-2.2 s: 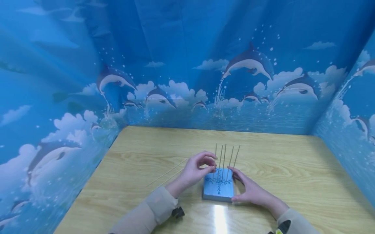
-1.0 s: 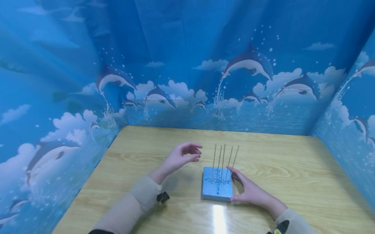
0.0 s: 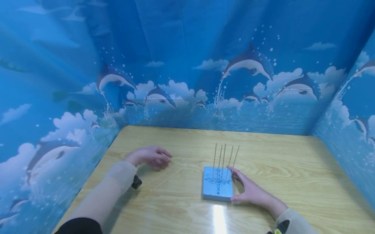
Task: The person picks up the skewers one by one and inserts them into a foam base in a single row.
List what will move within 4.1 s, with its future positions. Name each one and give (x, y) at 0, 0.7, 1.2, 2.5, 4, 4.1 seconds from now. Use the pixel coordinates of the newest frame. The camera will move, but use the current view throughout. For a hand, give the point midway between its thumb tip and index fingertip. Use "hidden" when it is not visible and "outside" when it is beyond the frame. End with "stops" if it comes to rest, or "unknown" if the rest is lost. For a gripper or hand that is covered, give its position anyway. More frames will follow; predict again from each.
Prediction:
thin wooden skewer: (168, 172) (168, 172) (168, 170) (171, 159) (210, 158) (210, 158)
left hand: (168, 158) (169, 165) (170, 167) (173, 157) (210, 160) (210, 160)

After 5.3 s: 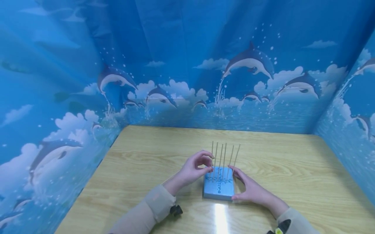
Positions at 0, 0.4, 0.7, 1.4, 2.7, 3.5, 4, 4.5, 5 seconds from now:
thin wooden skewer: (170, 177) (170, 177) (170, 177) (170, 177) (170, 177) (170, 178) (170, 176) (180, 154) (193, 150)
left hand: (212, 164) (212, 164) (210, 163) (180, 150) (176, 166) (176, 175) (175, 174) (184, 156) (193, 149)

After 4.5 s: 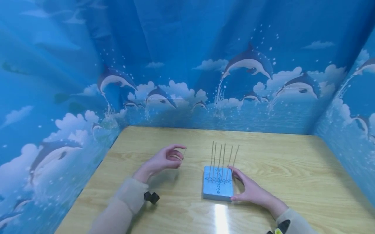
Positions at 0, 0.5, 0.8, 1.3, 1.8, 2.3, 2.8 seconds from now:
thin wooden skewer: (180, 155) (192, 150) (201, 153) (206, 158) stops
left hand: (183, 156) (192, 149) (201, 152) (207, 157) (208, 160) stops

